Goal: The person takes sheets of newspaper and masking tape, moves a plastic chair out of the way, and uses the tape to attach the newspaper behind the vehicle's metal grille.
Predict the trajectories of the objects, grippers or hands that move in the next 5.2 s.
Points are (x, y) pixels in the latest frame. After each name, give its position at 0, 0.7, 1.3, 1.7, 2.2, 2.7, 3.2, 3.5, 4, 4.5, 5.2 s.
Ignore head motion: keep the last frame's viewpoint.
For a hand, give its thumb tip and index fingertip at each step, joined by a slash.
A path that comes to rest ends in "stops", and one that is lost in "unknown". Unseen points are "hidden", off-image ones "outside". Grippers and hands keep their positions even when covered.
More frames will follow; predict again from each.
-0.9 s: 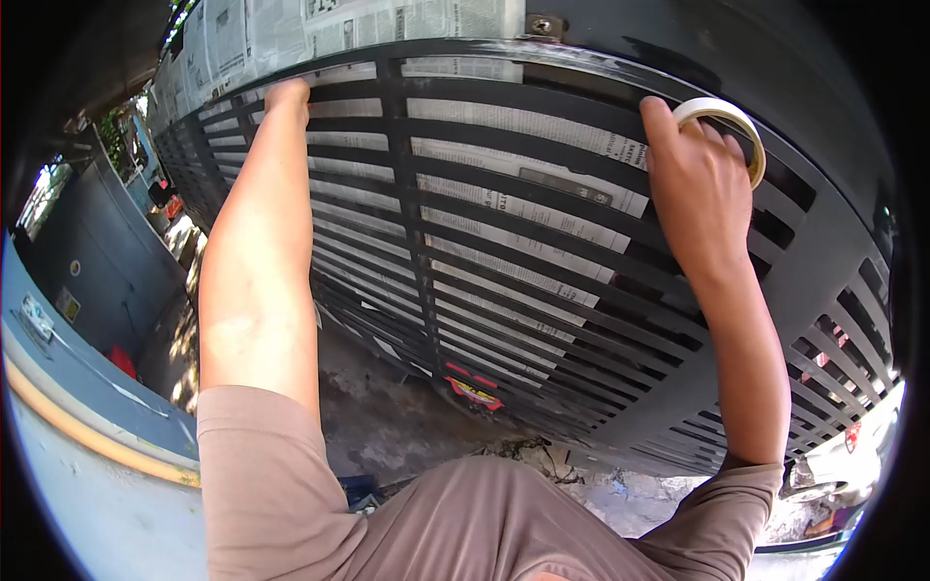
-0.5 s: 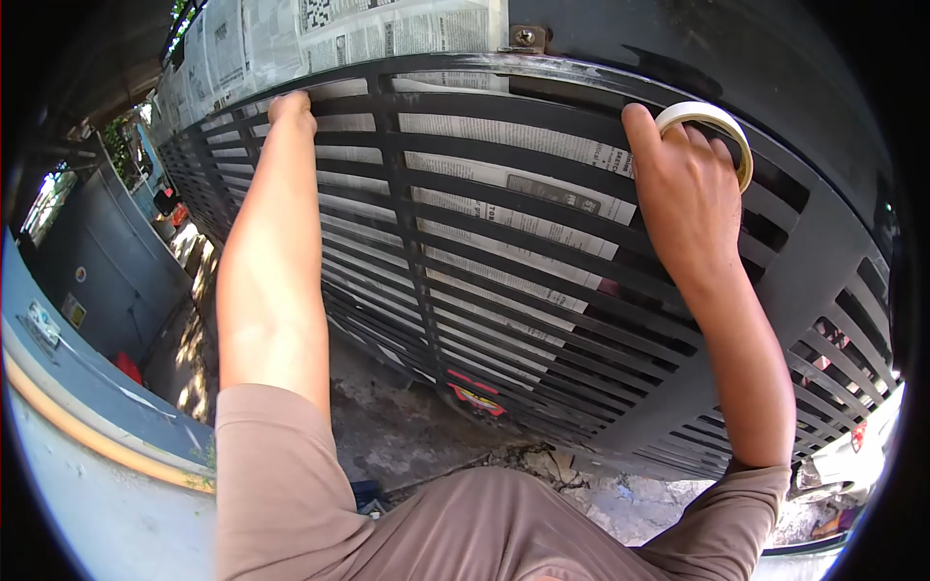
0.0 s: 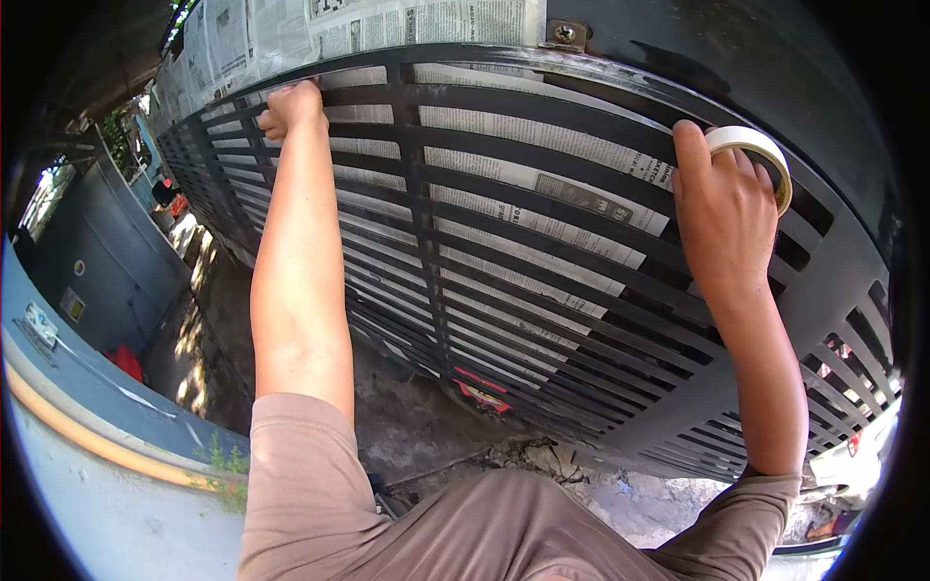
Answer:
roll of masking tape: (745, 171) (749, 184) (753, 188) (755, 195) (755, 195) outside outside outside (483, 5) outside hidden
left hand: (315, 78)/(293, 90) (346, 76)/(314, 79) (346, 73)/(288, 87) (353, 71)/(326, 87) (382, 73)/(337, 83) (388, 72)/(323, 80) (385, 71)/(329, 79) (367, 67)/(320, 76) (375, 101)/(328, 96) (517, 345)/(494, 322) (384, 323)/(373, 316)
right hand: (698, 164)/(692, 144) (692, 168)/(689, 132) (699, 174)/(688, 131) (697, 177)/(686, 121) (700, 178)/(685, 118) (547, 29)/(527, 21) (461, 46)/(451, 35) (461, 54)/(450, 40) (448, 71)/(419, 32) (499, 44)/(427, 11) (533, 24)/outside

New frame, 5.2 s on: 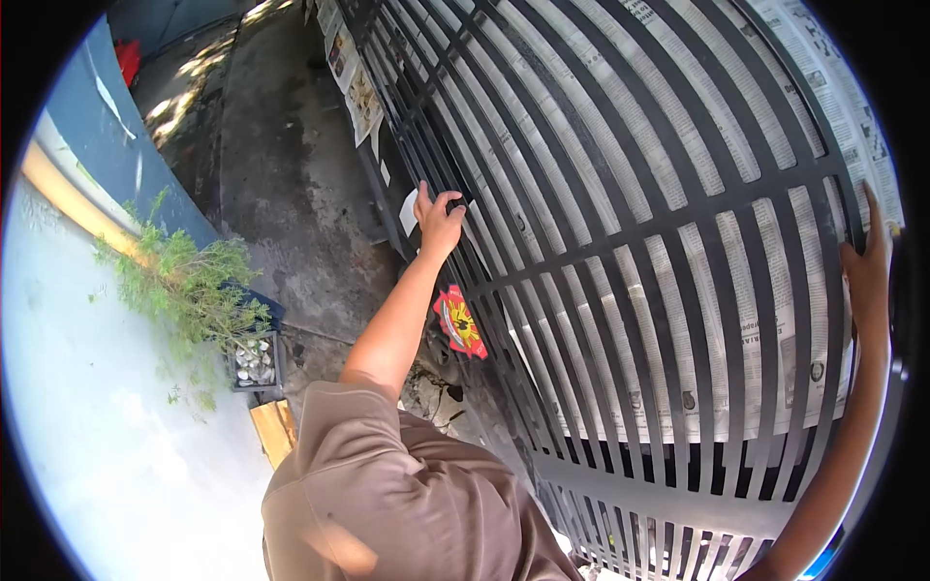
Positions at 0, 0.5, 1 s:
left hand: (463, 209)/(458, 192) (478, 210)/(476, 199) (478, 175)/(463, 177)

